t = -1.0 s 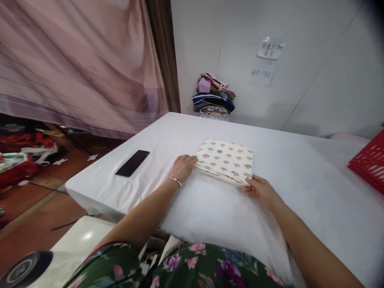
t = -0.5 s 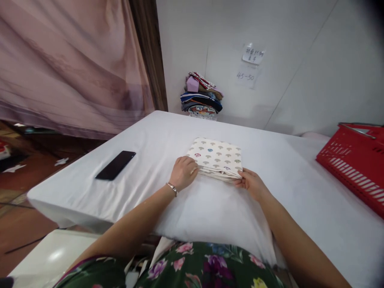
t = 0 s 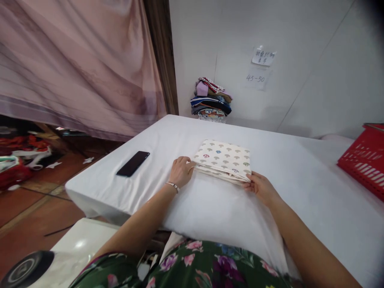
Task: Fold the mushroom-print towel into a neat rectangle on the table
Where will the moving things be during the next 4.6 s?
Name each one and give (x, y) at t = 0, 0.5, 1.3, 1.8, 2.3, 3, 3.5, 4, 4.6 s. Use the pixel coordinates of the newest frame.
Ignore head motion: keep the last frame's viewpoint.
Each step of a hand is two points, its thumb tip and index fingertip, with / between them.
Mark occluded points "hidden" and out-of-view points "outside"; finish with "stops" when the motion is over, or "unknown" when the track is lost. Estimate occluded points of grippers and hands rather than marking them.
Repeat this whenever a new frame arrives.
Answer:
left hand: (193, 167)/(197, 165) (191, 165)/(190, 168) (202, 166)/(203, 165) (194, 162)/(197, 160) (223, 170)/(231, 165) (239, 166)/(234, 169) (241, 174)/(242, 172) (225, 170)/(227, 165) (202, 168)/(202, 167)

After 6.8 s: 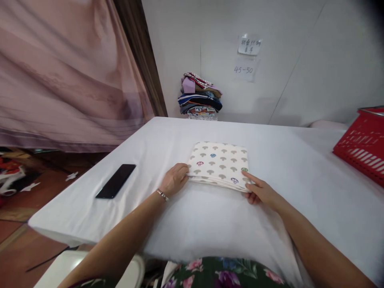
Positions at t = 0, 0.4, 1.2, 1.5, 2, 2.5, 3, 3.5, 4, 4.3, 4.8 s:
cream mushroom-print towel: (218, 164) (218, 162) (218, 159) (220, 163) (219, 166) (220, 165) (219, 163) (218, 163) (219, 164) (209, 165) (209, 165)
left hand: (186, 175)/(190, 173) (183, 178)/(190, 177) (207, 178)/(210, 164) (207, 178)/(209, 165) (215, 151)/(211, 142) (210, 151)/(205, 142) (202, 160)/(194, 150) (199, 159)/(191, 158) (198, 168)/(189, 155) (182, 153)/(172, 148) (181, 156)/(172, 150)
right hand: (246, 185)/(244, 172) (248, 184)/(243, 178) (218, 181)/(214, 165) (226, 158)/(231, 149) (227, 159)/(230, 150) (229, 157)/(231, 152) (229, 191)/(225, 175) (233, 195)/(227, 180) (244, 173)/(247, 161) (238, 186)/(238, 172) (225, 155)/(228, 149)

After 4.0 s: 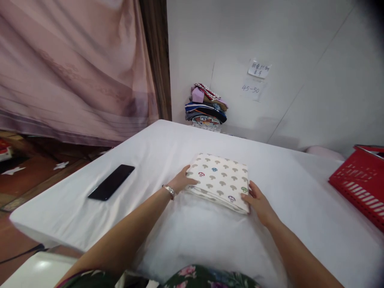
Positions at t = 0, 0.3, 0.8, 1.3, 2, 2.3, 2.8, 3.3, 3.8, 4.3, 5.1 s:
cream mushroom-print towel: (219, 179) (209, 178) (209, 178) (227, 192) (223, 191) stops
left hand: (198, 181)/(190, 165) (184, 163)/(174, 155) (182, 165)/(174, 157) (202, 158)/(197, 155) (200, 177)/(201, 178) (203, 177)/(201, 178) (202, 179)/(201, 181) (202, 170)/(200, 178) (201, 171)/(200, 176) (200, 168)/(198, 175) (202, 177)/(198, 180)
right hand: (243, 192)/(247, 180) (237, 205)/(237, 190) (226, 170)/(229, 164) (250, 201)/(255, 191) (207, 179)/(204, 181) (208, 185)/(203, 186) (207, 198)/(202, 197) (220, 193)/(217, 189) stops

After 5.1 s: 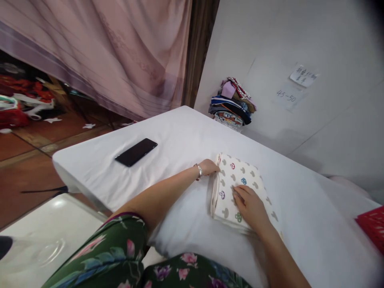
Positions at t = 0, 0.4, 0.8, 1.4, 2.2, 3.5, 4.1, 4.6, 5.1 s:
cream mushroom-print towel: (241, 191) (241, 191) (242, 191) (242, 193) (242, 191) (254, 197) stops
left hand: (220, 171)/(215, 173) (222, 160)/(218, 162) (225, 161)/(219, 164) (227, 163)/(220, 164) (223, 160)/(217, 158) (220, 213)/(226, 210) (218, 208)/(211, 210) (219, 212)/(211, 215) (227, 215)/(219, 210)
right hand: (236, 195)/(233, 189) (236, 195)/(232, 189) (236, 194)/(232, 190) (270, 187)/(265, 182) (271, 198)/(269, 195) (262, 231)/(257, 220) (238, 210)/(235, 214) (238, 213)/(233, 217) (231, 214)/(225, 207)

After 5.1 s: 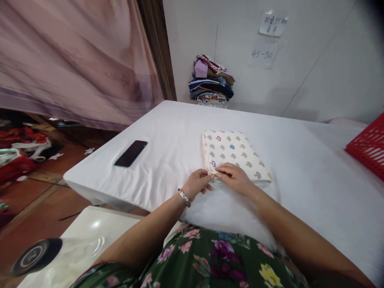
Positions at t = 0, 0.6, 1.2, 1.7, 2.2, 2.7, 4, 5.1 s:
left hand: (216, 176)/(211, 176) (212, 173)/(210, 179) (213, 171)/(209, 181) (210, 175)/(207, 179) (211, 172)/(208, 174) (205, 164)/(204, 164) (202, 138)/(202, 137) (202, 133)/(202, 134)
right hand: (219, 175)/(214, 171) (216, 183)/(214, 174) (218, 178)/(216, 178) (223, 169)/(228, 174) (223, 171)/(226, 174) (221, 177)/(220, 176) (217, 179)/(210, 172) (217, 181)/(209, 176)

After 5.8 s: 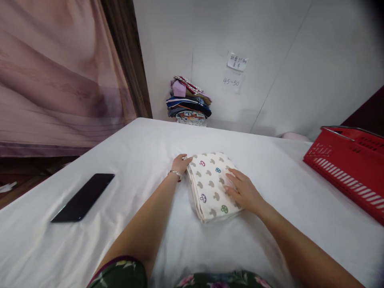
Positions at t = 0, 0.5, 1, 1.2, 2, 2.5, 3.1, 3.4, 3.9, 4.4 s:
cream mushroom-print towel: (215, 182) (218, 182) (203, 177) (203, 177) (206, 177) (207, 177) (206, 178) (205, 179) (203, 178) (201, 179)
left hand: (192, 158)/(187, 156) (191, 159)/(187, 155) (175, 153)/(170, 151) (175, 154)/(170, 152) (191, 205)/(192, 189) (193, 206)/(195, 199) (187, 214)/(194, 205) (192, 221)/(194, 207) (174, 178)/(173, 182) (178, 169)/(172, 173)
right hand: (227, 189)/(224, 178) (238, 182)/(240, 173) (223, 177)/(226, 168) (228, 178)/(228, 172) (241, 199)/(236, 185) (238, 196)/(233, 183) (240, 196)/(233, 184) (236, 199)/(230, 180) (220, 210)/(214, 189) (189, 195)/(186, 180)

